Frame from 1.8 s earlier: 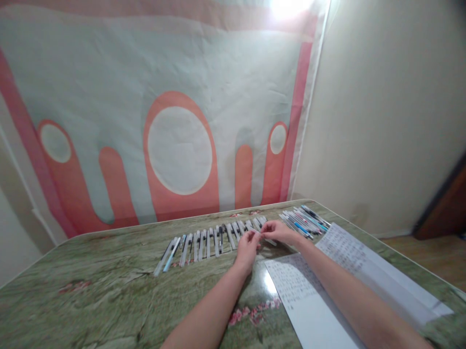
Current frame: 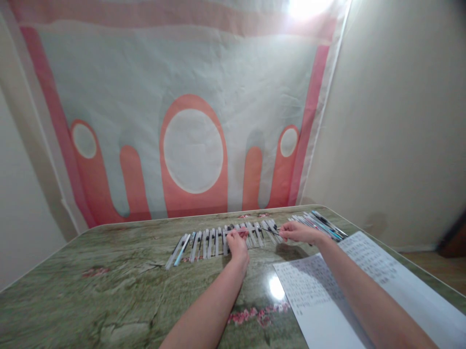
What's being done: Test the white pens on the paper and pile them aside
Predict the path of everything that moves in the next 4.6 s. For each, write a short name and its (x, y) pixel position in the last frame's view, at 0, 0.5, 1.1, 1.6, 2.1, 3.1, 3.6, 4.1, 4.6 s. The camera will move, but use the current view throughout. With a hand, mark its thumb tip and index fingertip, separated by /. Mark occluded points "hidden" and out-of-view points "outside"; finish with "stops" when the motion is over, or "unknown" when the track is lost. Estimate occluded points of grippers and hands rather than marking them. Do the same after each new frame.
white pen with black tip: (238, 232) (240, 231) (255, 231) stops
left hand: (235, 230)/(236, 230) (237, 229)/(239, 229) (256, 229)/(254, 231) (256, 229)/(257, 231) (254, 229)/(256, 231) (253, 230)/(254, 230) stops
right hand: (281, 234)/(284, 241) (281, 237)/(284, 242) (274, 226)/(276, 231) (284, 228)/(275, 222) (284, 230)/(277, 227) (275, 229)/(271, 225) (272, 229)/(270, 225) stops

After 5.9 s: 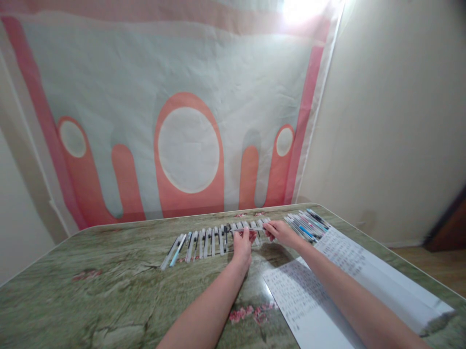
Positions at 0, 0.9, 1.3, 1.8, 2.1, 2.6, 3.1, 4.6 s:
white pen with black tip: (249, 230) (249, 229) (249, 230) (249, 230) (250, 230) (252, 229) (252, 229) (312, 277)
left hand: (247, 226)/(247, 229) (247, 226)/(246, 229) (247, 227)/(247, 230) (248, 227)/(247, 230) (248, 227)/(247, 230) (250, 227)/(249, 229) (249, 227)/(248, 229) (282, 274)/(283, 259)
right hand: (265, 225)/(267, 236) (265, 228)/(265, 229) (266, 227)/(265, 231) (266, 227)/(265, 229) (266, 226)/(266, 232) (266, 224)/(267, 233) (265, 225)/(269, 236) (294, 278)/(297, 282)

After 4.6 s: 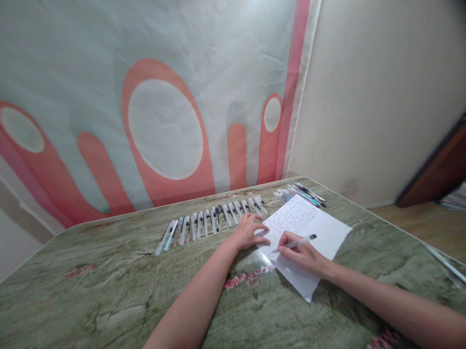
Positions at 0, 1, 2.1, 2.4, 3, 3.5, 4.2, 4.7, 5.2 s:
white pen with black tip: (296, 243) (299, 243) (299, 243) (295, 228) (266, 200) stops
right hand: (280, 247)/(283, 250) (283, 249)/(287, 253) (283, 248)/(287, 252) (280, 228)/(279, 233) (263, 199)/(261, 194) stops

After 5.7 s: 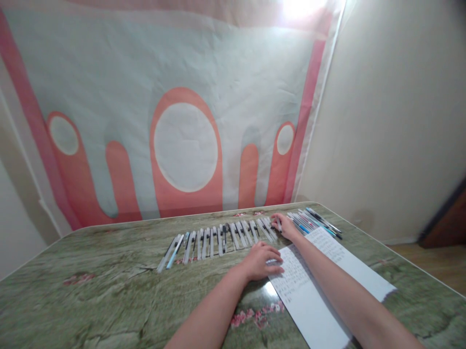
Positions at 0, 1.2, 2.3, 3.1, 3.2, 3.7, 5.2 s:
white pen with black tip: (279, 225) (265, 232) (269, 222) (268, 222) (268, 222) (269, 222) (277, 226)
left hand: (285, 274)/(285, 264) (251, 229)/(252, 229) (247, 226)/(250, 229) stops
right hand: (274, 224)/(272, 219) (255, 228)/(253, 223) (256, 223)/(255, 225) (256, 224)/(255, 227) (256, 224)/(255, 227) (257, 224)/(256, 228) (274, 226)/(272, 220)

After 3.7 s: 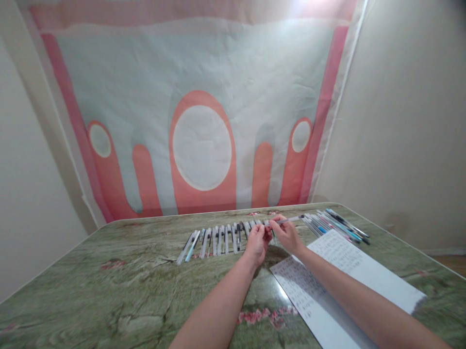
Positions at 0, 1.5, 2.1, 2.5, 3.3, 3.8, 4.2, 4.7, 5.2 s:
white pen with black tip: (285, 221) (297, 225) (286, 226) stops
translucent white pen: hidden hidden hidden (294, 219) (292, 228) (285, 247) (283, 245) (274, 237) (279, 243)
sheet of paper with handwriting: (342, 289) (342, 289) (342, 289) (348, 286) (376, 294) (376, 294) (376, 294) (376, 294) (318, 285)
left hand: (264, 225)/(265, 229) (265, 223)/(267, 227) (265, 225)/(268, 228) (304, 258)/(298, 251) (278, 229)/(277, 231) (261, 223)/(259, 220) (264, 224)/(262, 222) (264, 224)/(262, 221) (269, 226)/(265, 223)
right hand: (272, 222)/(271, 226) (290, 226)/(288, 220) (290, 220)/(286, 212) (292, 220)/(290, 212) (284, 227)/(286, 216) (278, 242)/(270, 233) (276, 242)/(273, 239) (284, 218)/(278, 206) (281, 212)/(279, 212)

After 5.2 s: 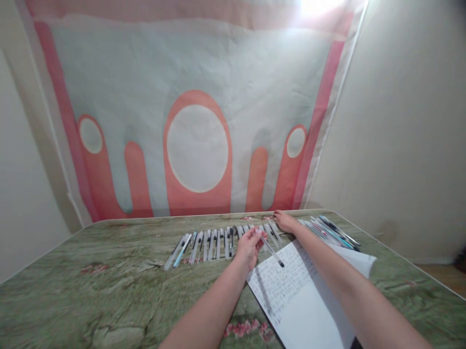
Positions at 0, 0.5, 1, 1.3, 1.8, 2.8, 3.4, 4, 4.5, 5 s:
translucent white pen: (272, 250) (284, 275) (296, 293) (289, 296) (283, 291) (263, 247) (264, 246) (264, 245) (283, 223) hidden
sheet of paper with handwriting: (309, 296) (327, 334) stops
left hand: (262, 232)/(259, 228) (283, 251)/(281, 247) (302, 267)/(301, 266) (299, 271)/(299, 268) (295, 268)/(295, 266) (253, 228)/(249, 225) (247, 227)/(249, 223) (250, 227)/(250, 223) (273, 239)/(260, 225) (286, 263)/(283, 249)
right hand: (275, 218)/(273, 217) (287, 230)/(286, 231) (313, 229)/(310, 225) (316, 227)/(313, 223) (296, 233)/(291, 231) (286, 246)/(289, 251) (276, 267)/(278, 266) (277, 265)/(278, 265) (292, 238)/(292, 243) unknown

